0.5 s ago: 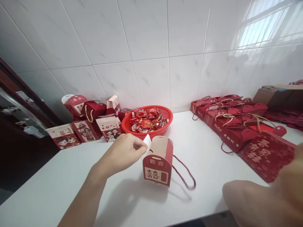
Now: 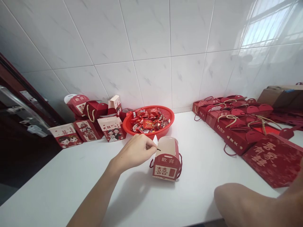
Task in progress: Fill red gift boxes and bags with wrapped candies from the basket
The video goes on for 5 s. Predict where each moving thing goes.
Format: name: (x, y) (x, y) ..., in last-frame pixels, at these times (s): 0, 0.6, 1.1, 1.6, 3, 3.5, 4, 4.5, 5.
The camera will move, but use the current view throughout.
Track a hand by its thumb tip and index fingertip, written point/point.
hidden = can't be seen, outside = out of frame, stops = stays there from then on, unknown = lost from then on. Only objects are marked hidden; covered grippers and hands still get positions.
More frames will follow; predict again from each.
small red gift box with cream label and red cord handles: (166, 161) (157, 159) (154, 155) (155, 156) (154, 147) stops
left hand: (152, 150)/(147, 159) (151, 150)/(144, 156) (148, 162)/(142, 153) (149, 167)/(143, 157) (159, 122)/(164, 120) (158, 121)/(162, 120) (154, 115)/(156, 114) (155, 113)/(155, 113) (153, 108)/(156, 113)

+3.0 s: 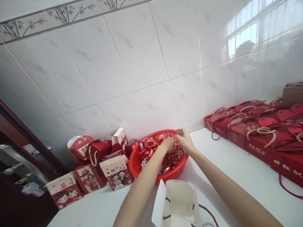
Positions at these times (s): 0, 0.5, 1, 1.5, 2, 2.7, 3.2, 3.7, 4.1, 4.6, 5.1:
bunch of red wrapped candies: hidden hidden (169, 142) (166, 143) (168, 143) (167, 142) (173, 137) (173, 136) (172, 136) (174, 135) (176, 133)
left hand: (172, 150)/(177, 145) (171, 149)/(174, 146) (165, 144)/(167, 142) (166, 142)/(166, 142) (163, 137)/(167, 141) (164, 141)/(163, 135) (173, 162)/(174, 154) (164, 155)/(168, 146) (160, 148)/(161, 138) (169, 151)/(173, 151) (174, 146)/(173, 145)
right hand: (176, 136)/(175, 131) (175, 136)/(175, 131) (170, 136)/(170, 135) (167, 144)/(170, 143) (169, 143)/(170, 139) (166, 149)/(168, 144) (171, 140)/(174, 135) (171, 140)/(170, 135) (171, 140)/(170, 134) (171, 139)/(171, 134) (172, 136)/(173, 133)

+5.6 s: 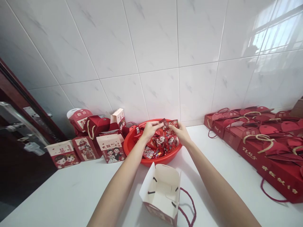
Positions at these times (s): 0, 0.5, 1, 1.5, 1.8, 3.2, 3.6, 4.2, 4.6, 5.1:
left hand: (166, 124)/(164, 126) (165, 124)/(164, 126) (164, 124)/(164, 128) (163, 139)/(165, 137) (168, 144)/(173, 139) (167, 142)/(171, 144) (159, 123)/(164, 119) (164, 131)/(169, 126) (169, 151)/(174, 143) (165, 136)/(165, 134)
right hand: (168, 124)/(168, 124) (168, 125)/(168, 124) (167, 126)/(167, 126) (168, 123)/(170, 126) (170, 125)/(171, 125) (172, 123)/(173, 123) (172, 122)/(173, 122) (172, 121)/(176, 120) stops

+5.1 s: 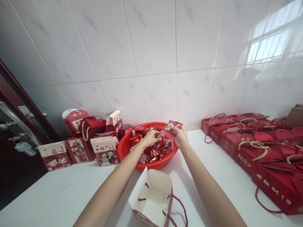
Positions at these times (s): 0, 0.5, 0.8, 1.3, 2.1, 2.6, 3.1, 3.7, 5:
bunch of red wrapped candies: (174, 127) (173, 127) (173, 126) (170, 127) (171, 128) (170, 128) (169, 127) (168, 129) (156, 166)
left hand: (161, 139)/(161, 138) (161, 137)/(161, 133) (161, 134)/(159, 127) (163, 131)/(160, 130) (143, 159)/(147, 162) (152, 141)/(159, 137) (136, 139)/(139, 138) (137, 143)/(140, 142) unknown
right hand: (169, 125)/(173, 124) (169, 126)/(173, 124) (169, 125)/(173, 124) (167, 126)/(170, 124) (167, 126)/(170, 124) (167, 126)/(170, 124) (167, 127)/(170, 124) (165, 127)/(169, 126) (156, 160)/(155, 146)

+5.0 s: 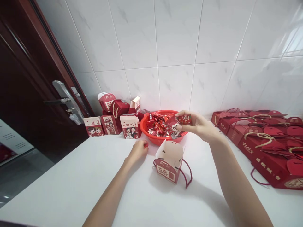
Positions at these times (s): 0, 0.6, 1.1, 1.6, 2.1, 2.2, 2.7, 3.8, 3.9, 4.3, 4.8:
small red gift box with cream label and red cord handles: (169, 162) (170, 163) (171, 163) (171, 161) (178, 161) (181, 163) (185, 164) stops
bunch of red wrapped candies: (180, 124) (174, 129) (172, 143) (175, 161) (175, 161) (175, 161) hidden hidden hidden hidden hidden
right hand: (177, 126)/(175, 119) (171, 134)/(169, 129) (166, 141)/(164, 142) (171, 139)/(167, 139) (187, 157)/(182, 150) (191, 159)/(184, 148) (186, 157)/(187, 141) (193, 151)/(185, 150) (192, 152)/(184, 151) (189, 156)/(187, 148) (200, 164)/(206, 170)

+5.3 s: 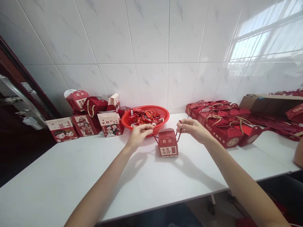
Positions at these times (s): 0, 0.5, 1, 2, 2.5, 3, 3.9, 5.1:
small red gift box with cream label and red cord handles: (168, 144) (166, 143) (174, 145) (274, 152) hidden hidden hidden (254, 139)
dark red gift box with gold rope handles: (96, 107) (96, 107) (96, 107) (96, 107) (96, 107) (96, 107) (98, 106) (168, 141)
red and cream printed gift carton: (114, 103) (114, 103) (114, 103) (114, 103) (114, 103) (114, 103) (116, 104) (122, 104)
left hand: (154, 131)/(154, 129) (151, 145)/(146, 147) (166, 126)/(165, 132) (145, 141)/(145, 137) (140, 139)/(140, 136) (127, 130)/(127, 127) (105, 107)/(103, 104) (161, 146)/(168, 148)
right hand: (178, 125)/(180, 128) (178, 126)/(179, 128) (173, 130)/(174, 128) (289, 139)/(292, 136) unknown

